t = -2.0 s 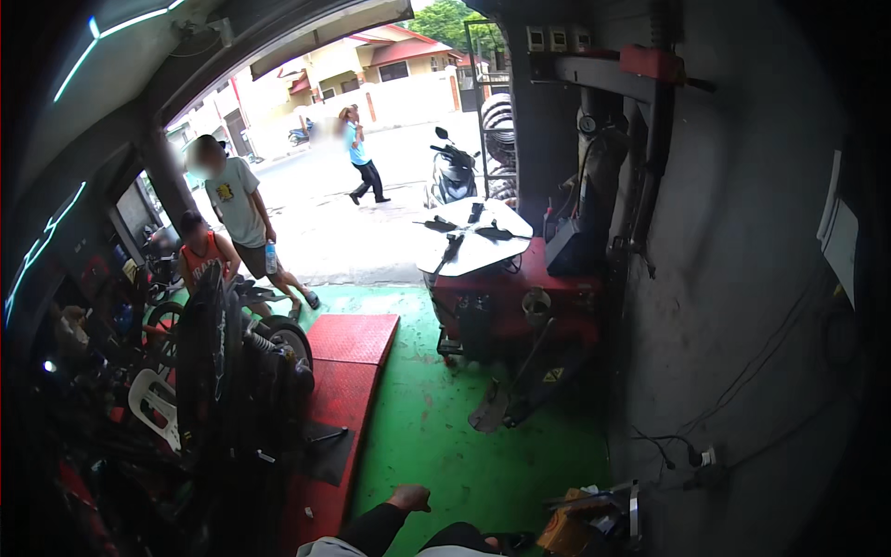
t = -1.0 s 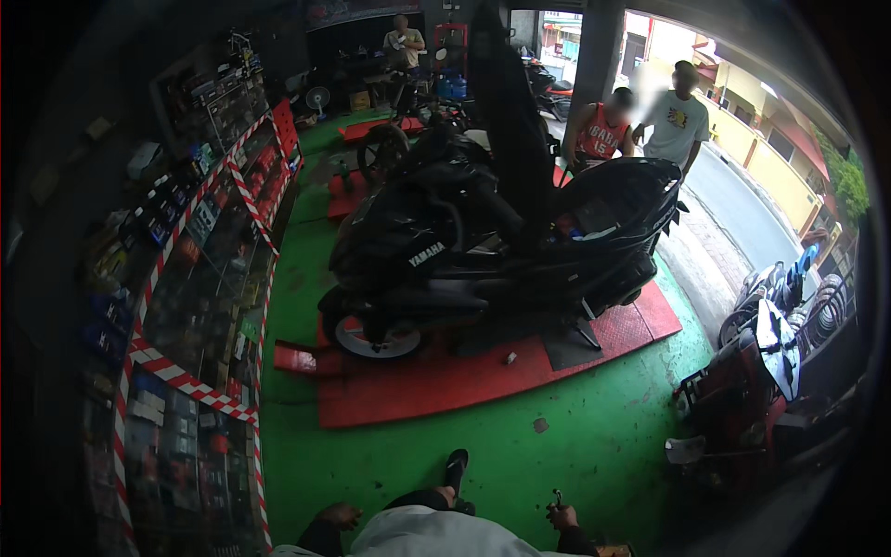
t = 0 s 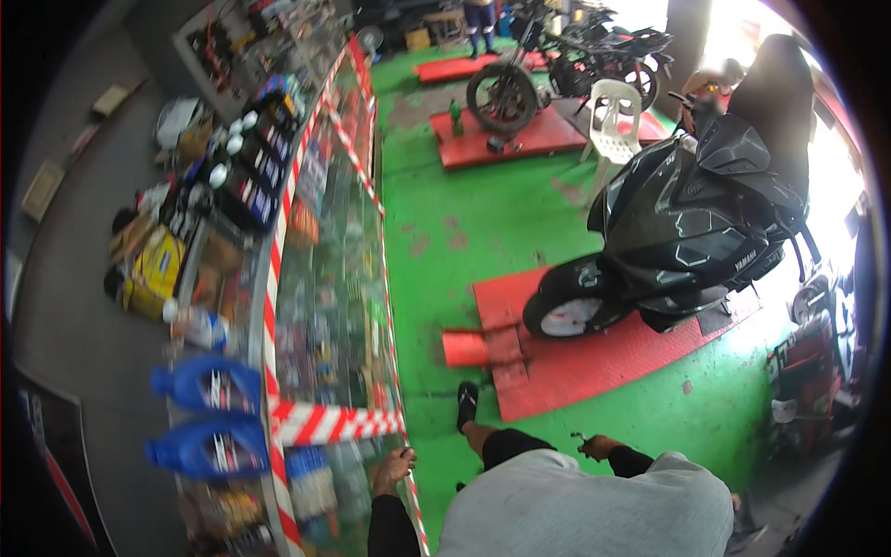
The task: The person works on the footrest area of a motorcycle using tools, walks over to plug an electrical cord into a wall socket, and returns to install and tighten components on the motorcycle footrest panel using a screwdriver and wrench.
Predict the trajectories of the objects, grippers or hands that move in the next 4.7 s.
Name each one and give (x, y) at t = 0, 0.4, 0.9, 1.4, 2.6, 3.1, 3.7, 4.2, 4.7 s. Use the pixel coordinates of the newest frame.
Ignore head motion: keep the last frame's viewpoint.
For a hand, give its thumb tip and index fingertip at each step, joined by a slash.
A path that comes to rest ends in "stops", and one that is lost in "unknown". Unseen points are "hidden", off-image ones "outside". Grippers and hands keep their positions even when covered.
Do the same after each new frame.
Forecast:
L-shaped metal socket wrench: (579, 440) (497, 339) (488, 287) (511, 208) (653, 220) (634, 239) (654, 218) hidden hidden
left hand: (409, 449)/(412, 451) (369, 338)/(372, 344) (383, 252)/(381, 259) (473, 162)/(475, 170) (647, 216)/(644, 219) (637, 237)/(637, 240) (658, 217)/(662, 225) (654, 226)/(657, 228) (639, 239)/(645, 242)
right hand: (577, 451)/(585, 456) (493, 343)/(496, 346) (482, 280)/(485, 296) (505, 210)/(506, 215) (658, 195)/(661, 202) unknown

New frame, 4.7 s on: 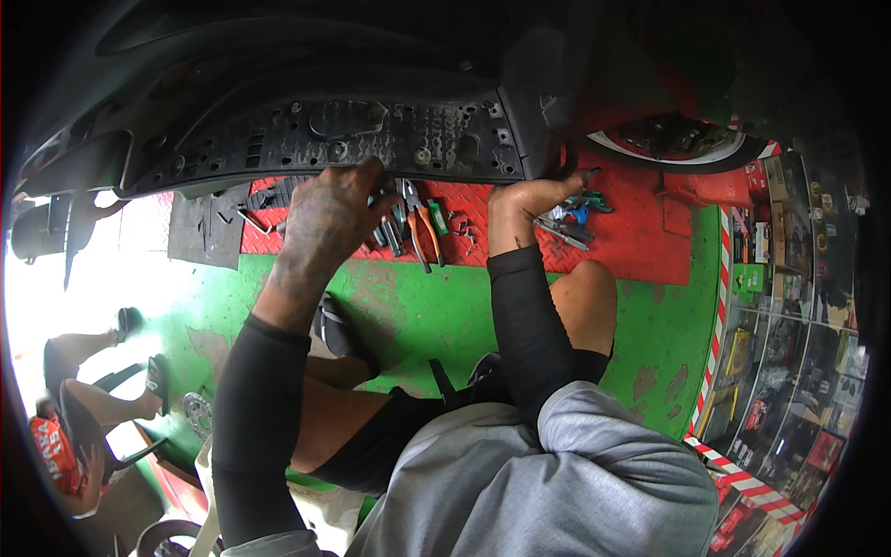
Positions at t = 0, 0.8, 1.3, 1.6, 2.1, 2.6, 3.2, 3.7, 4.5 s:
L-shaped metal socket wrench: hidden hidden hidden (333, 169) (321, 190) (388, 167) (431, 143) (469, 114) (476, 119)
left hand: (393, 200)/(375, 184) (391, 182)/(379, 158) (372, 185)/(351, 149) (334, 193)/(325, 162) (311, 169)/(314, 164) (356, 152)/(367, 147) (425, 149)/(418, 142) (478, 116)/(462, 105) (466, 79)/(475, 72)
right hand: (584, 175)/(569, 148) (452, 216)/(454, 205) (467, 220)/(473, 209) (508, 194)/(504, 181) (483, 206)/(479, 203) (485, 194)/(470, 189) (485, 180)/(472, 163) (495, 233)/(480, 218) (491, 225)/(483, 205)

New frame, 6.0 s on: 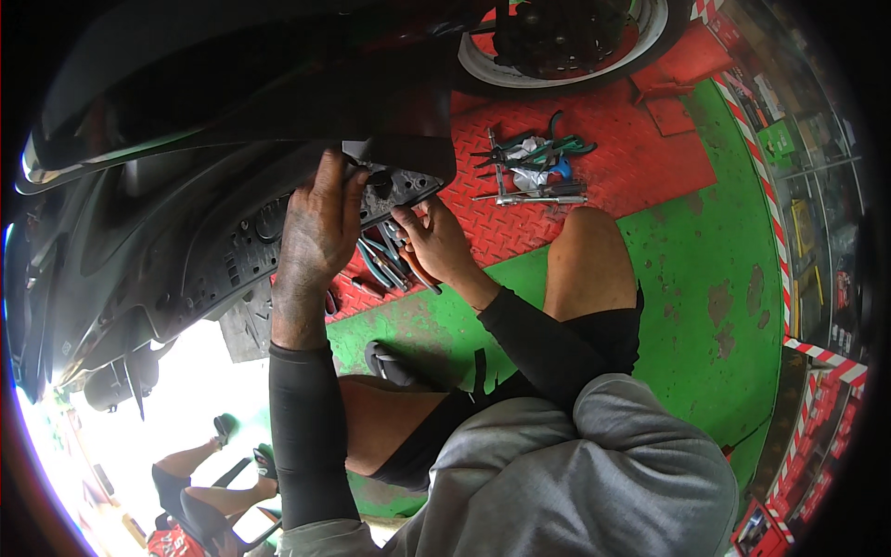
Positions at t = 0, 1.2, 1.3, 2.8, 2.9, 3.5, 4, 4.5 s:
L-shaped metal socket wrench: (365, 174) (292, 219) (294, 219) (301, 210) stops
red-handled screwdriver: (362, 285) (362, 285) (362, 285) (359, 309) (338, 313) hidden hidden hidden
left hand: (359, 178)/(348, 150) (229, 228)/(251, 218) (232, 231)/(252, 222) (364, 317)/(358, 316) (328, 333)/(328, 321) (237, 295)/(224, 277) (250, 278)/(233, 256) (355, 217)/(347, 210)
right hand: (394, 213)/(400, 208) (404, 257)/(416, 260) (405, 259)/(417, 260) (379, 184)/(377, 176) (383, 195)/(379, 188) (388, 180)/(391, 181) (386, 173)/(383, 166) (449, 332)/(445, 329)

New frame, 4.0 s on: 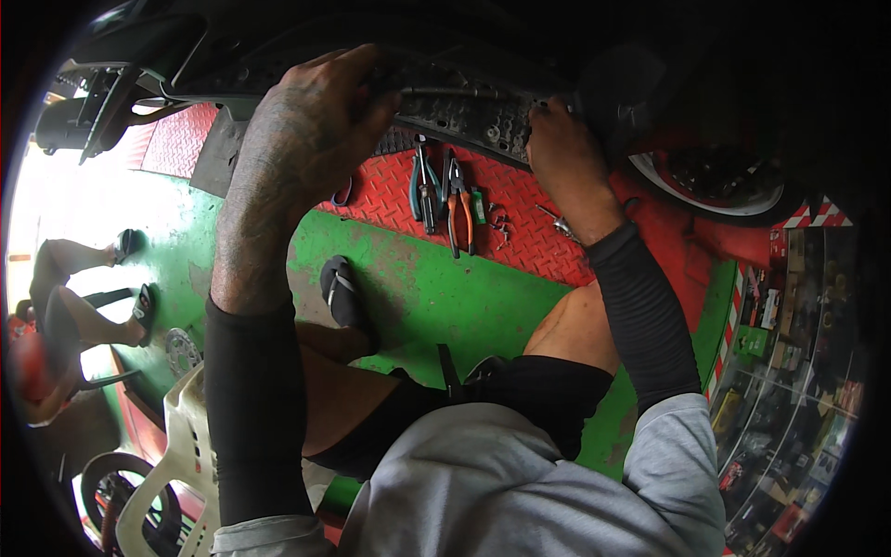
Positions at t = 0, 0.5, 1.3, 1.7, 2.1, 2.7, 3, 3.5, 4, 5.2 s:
left hand: (391, 97)/(387, 62) (512, 143)/(503, 131) (510, 149)/(503, 150) (522, 141)/(499, 139) (528, 138)/(505, 130) (523, 130)/(511, 110) (531, 132)/(512, 115) (539, 138)/(520, 124) (533, 142)/(513, 134) (537, 127)/(521, 113)
right hand: (538, 134)/(537, 126) (456, 297)/(453, 292) (444, 298)/(441, 295) (442, 297)/(440, 294) stops

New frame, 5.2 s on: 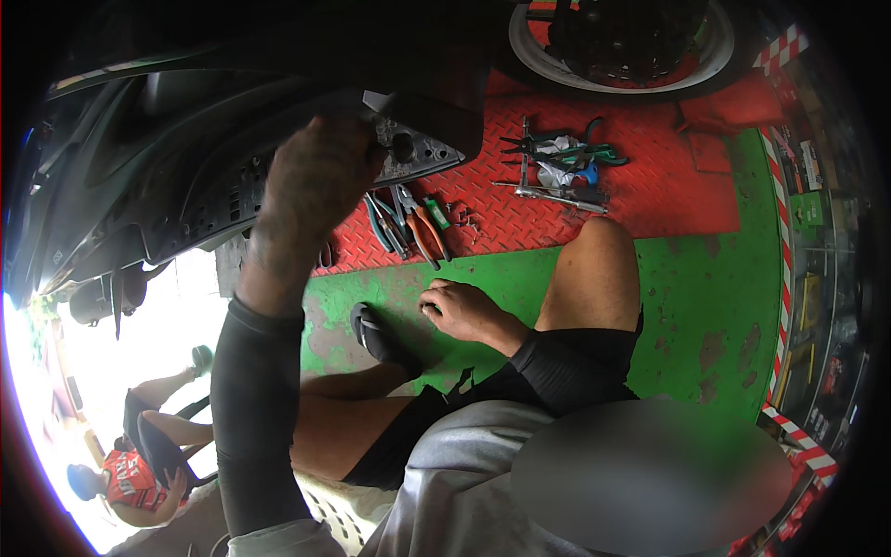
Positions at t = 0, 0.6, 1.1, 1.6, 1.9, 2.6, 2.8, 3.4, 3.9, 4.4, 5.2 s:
L-shaped metal socket wrench: (312, 159) (312, 159) (312, 159) (312, 159) (305, 152) (342, 182) (341, 185) (337, 148) (374, 133) (381, 122) (381, 124)
red-handled screwdriver: hidden hidden (348, 245) (359, 249) (369, 252) stops
left hand: (376, 146)/(362, 141) (366, 144)/(358, 139) (352, 252)/(350, 248) (340, 216)/(334, 214) (291, 165)/(279, 152) (303, 186)/(301, 171) (297, 190)/(300, 188) (315, 142)/(305, 135) (367, 122)/(358, 111) (354, 76)/(370, 76) (340, 75)/(352, 80)
right hand: (426, 310)/(426, 306) (423, 312)/(424, 307) (426, 290)/(425, 282) (429, 267)/(425, 261) (422, 233)/(412, 226) (425, 181)/(415, 172) (416, 186)/(409, 173) (396, 172)/(407, 148) (394, 200)/(400, 166) (406, 290)/(403, 274) (421, 319)/(422, 298)

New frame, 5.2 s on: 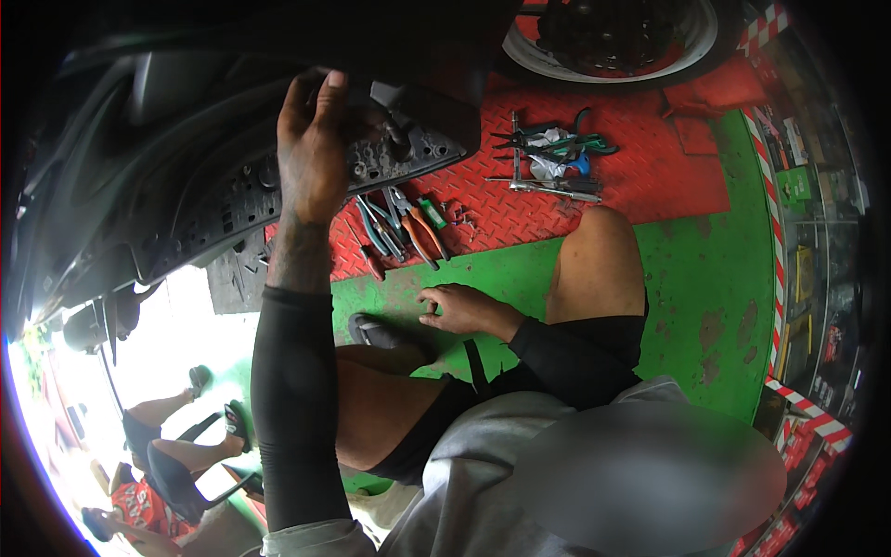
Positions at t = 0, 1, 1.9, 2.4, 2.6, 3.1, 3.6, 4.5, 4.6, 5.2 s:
left hand: (336, 73)/(347, 79) (344, 73)/(364, 74) (354, 76)/(377, 84) (373, 86)/(368, 91) (348, 87)/(362, 93) (344, 92)/(362, 96) (361, 99)/(382, 101) (360, 81)/(363, 82) (362, 74)/(373, 85) (365, 72)/(377, 84)
right hand: (424, 321)/(422, 300) (412, 241)/(413, 221) (422, 158)/(429, 128) (419, 160)/(420, 147) (418, 162)/(416, 155) (418, 160)/(423, 167) (418, 159)/(427, 183) (420, 159)/(421, 141) stops

